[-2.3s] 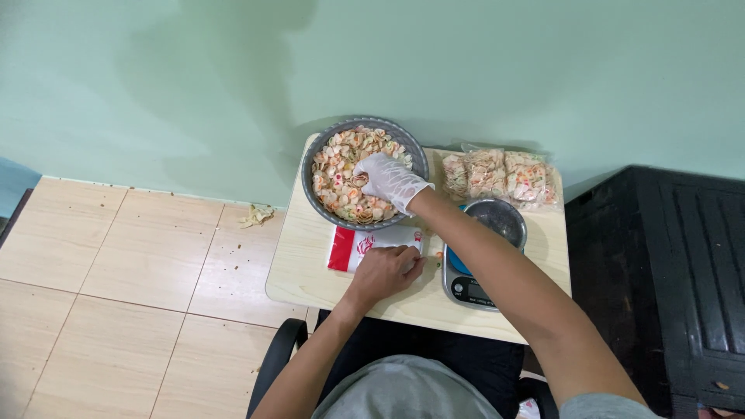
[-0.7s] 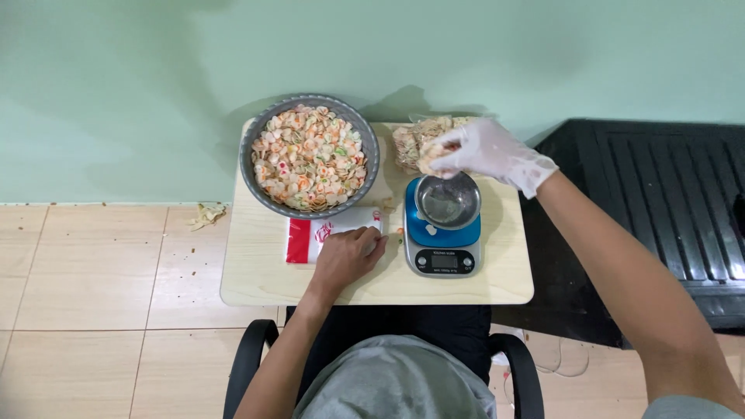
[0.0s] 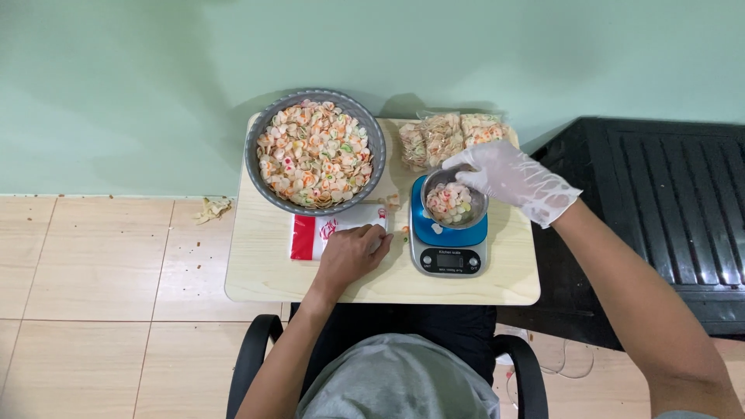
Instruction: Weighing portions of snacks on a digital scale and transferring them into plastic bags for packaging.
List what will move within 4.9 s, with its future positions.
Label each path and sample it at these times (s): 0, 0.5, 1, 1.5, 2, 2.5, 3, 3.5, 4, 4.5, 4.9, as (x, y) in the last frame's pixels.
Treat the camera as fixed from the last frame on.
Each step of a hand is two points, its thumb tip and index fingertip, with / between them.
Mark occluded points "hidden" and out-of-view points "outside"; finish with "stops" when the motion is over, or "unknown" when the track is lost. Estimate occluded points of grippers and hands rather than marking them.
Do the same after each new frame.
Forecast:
handful of colorful crackers: hidden hidden hidden hidden (337, 137) (438, 144) (453, 191) hidden hidden hidden hidden
right hand: (457, 182)/(446, 168) (369, 172)/(359, 161) (340, 186)/(333, 166) (342, 172)/(341, 161) (324, 151)/(328, 131) (422, 170)/(423, 146) (456, 195)/(446, 178) (435, 164)/(422, 160) (340, 200)/(326, 163) (347, 188)/(343, 169) (294, 174)/(286, 155)

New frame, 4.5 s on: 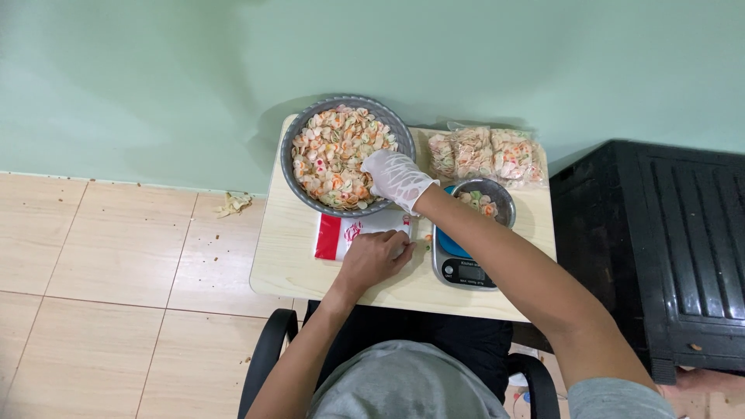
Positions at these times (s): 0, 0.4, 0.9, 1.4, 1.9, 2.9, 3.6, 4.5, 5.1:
handful of colorful crackers: hidden hidden hidden hidden (341, 171) (429, 149) (480, 204) hidden hidden
right hand: (374, 192)/(371, 172) (329, 173)/(322, 154) (329, 175)/(323, 156) (320, 192)/(316, 151) (342, 190)/(339, 167) (419, 165)/(416, 149) (482, 204)/(478, 193) (343, 194)/(338, 150) (367, 190)/(363, 167)

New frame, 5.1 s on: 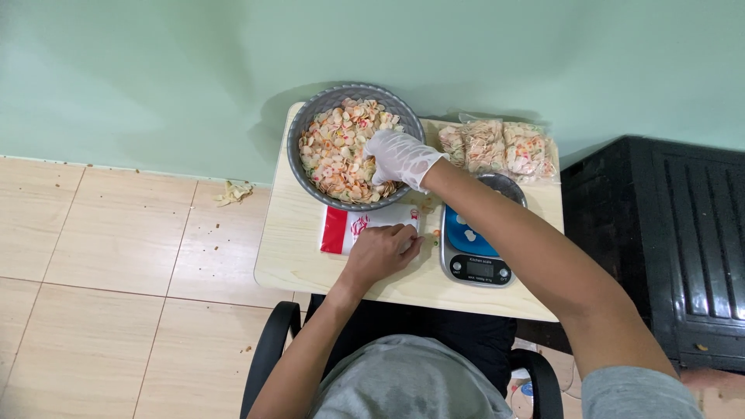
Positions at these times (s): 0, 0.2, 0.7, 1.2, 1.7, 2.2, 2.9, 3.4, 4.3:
handful of colorful crackers: hidden hidden (378, 154) (382, 138) (455, 154) (503, 196) hidden hidden hidden
right hand: (375, 183)/(370, 159) (381, 185)/(374, 160) (380, 160)/(373, 161) (369, 151)/(367, 132) (444, 171)/(437, 157) (500, 203)/(492, 184) (483, 177)/(471, 173) (379, 197)/(364, 160) (378, 167)/(370, 165)

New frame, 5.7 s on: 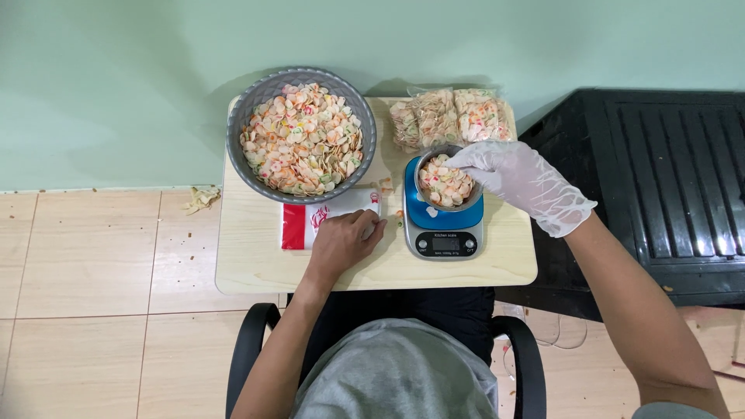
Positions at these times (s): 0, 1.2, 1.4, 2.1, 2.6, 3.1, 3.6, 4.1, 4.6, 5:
handful of colorful crackers: hidden hidden (330, 158) (391, 144) (462, 162) hidden hidden hidden hidden hidden
left hand: (379, 223)/(373, 224) (376, 226)/(371, 226) (376, 226)/(371, 227) (379, 226)/(374, 227) (379, 225)/(373, 226) (380, 225)/(373, 226) (380, 225)/(374, 226) (380, 224)/(374, 226) (373, 239)/(373, 233) (351, 239)/(351, 236)
right hand: (466, 173)/(451, 162) (332, 164)/(327, 158) (333, 162)/(328, 158) (389, 156)/(380, 141) (460, 170)/(454, 156) (471, 167)/(464, 154) (464, 172)/(456, 157) (471, 183)/(468, 172) (406, 274)/(401, 266) (388, 279)/(383, 273)

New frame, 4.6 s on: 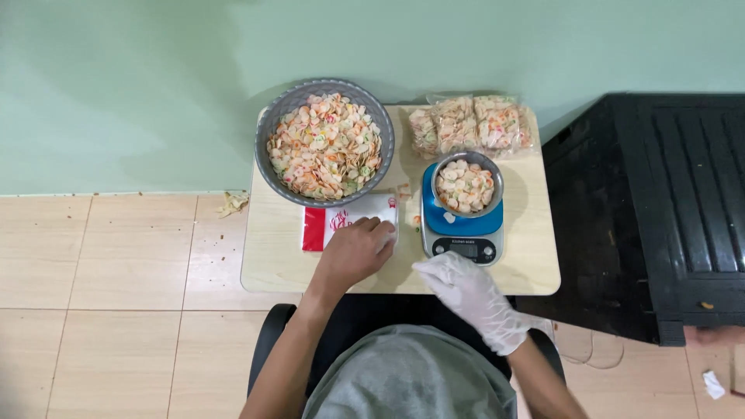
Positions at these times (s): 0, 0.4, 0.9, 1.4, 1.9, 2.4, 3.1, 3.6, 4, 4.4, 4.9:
clear plastic bag: hidden hidden hidden hidden hidden hidden (380, 227) (398, 251) (406, 253) (395, 256) (377, 247)
left hand: (390, 241)/(390, 236) (368, 241)/(369, 239) (357, 226)/(355, 224) (358, 223)/(355, 222) (357, 222)/(354, 222) (361, 223)/(357, 222) (364, 222)/(361, 221) (365, 234)/(380, 216) (399, 266)/(392, 223) (396, 297)/(369, 213) (359, 241)/(362, 232)
right hand: (421, 278)/(416, 269) (403, 282)/(398, 275) (389, 256)/(382, 246) (372, 255)/(380, 237) (388, 252)/(388, 257) (378, 254)/(389, 260) (371, 254)/(380, 247) (429, 226)/(427, 220) (425, 217)/(423, 214) (412, 222)/(412, 217) (391, 246)/(401, 231)

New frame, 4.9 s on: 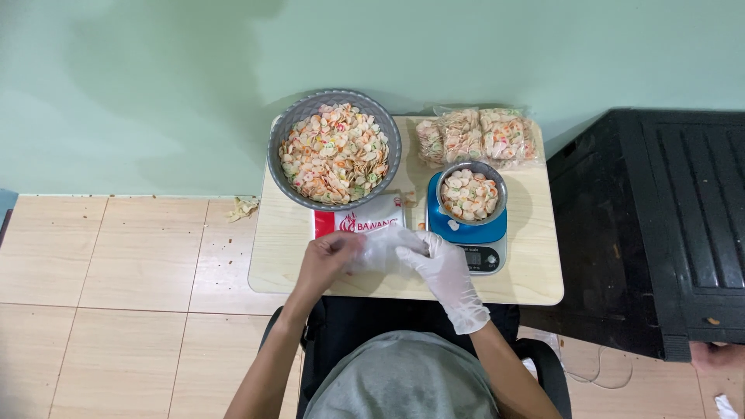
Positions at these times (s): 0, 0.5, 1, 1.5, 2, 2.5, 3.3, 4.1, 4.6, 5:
clear plastic bag: (380, 250) (338, 262) (331, 261) (334, 254) (360, 303) (353, 284) (415, 243) (426, 219) (420, 229) (426, 214)
left hand: (362, 244)/(366, 236) (281, 242)/(281, 237) (294, 239)/(295, 237) (298, 231)/(300, 232) (351, 288)/(359, 278) (362, 279)/(364, 271) (394, 221)/(397, 212) (446, 261)/(431, 241) (405, 249)/(402, 243) (407, 241)/(409, 227)
right hand: (393, 249)/(403, 236) (392, 259)/(397, 252) (382, 275)/(387, 259) (383, 263)/(389, 254) (387, 234)/(391, 228) (394, 249)/(385, 233) (446, 252)/(444, 243) (433, 238)/(436, 239) (440, 250)/(442, 240) (442, 253)/(431, 232)

